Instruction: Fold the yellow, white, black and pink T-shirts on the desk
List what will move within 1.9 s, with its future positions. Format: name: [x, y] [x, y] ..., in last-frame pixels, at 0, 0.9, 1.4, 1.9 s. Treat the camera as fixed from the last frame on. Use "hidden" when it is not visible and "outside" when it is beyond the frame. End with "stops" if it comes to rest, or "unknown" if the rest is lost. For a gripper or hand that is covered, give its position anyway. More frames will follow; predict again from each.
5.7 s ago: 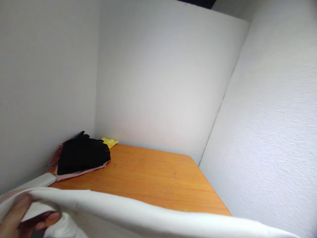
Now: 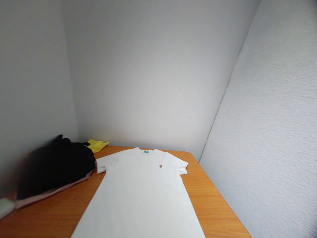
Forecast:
white T-shirt: [141, 195] [141, 195] [141, 195] [145, 182]

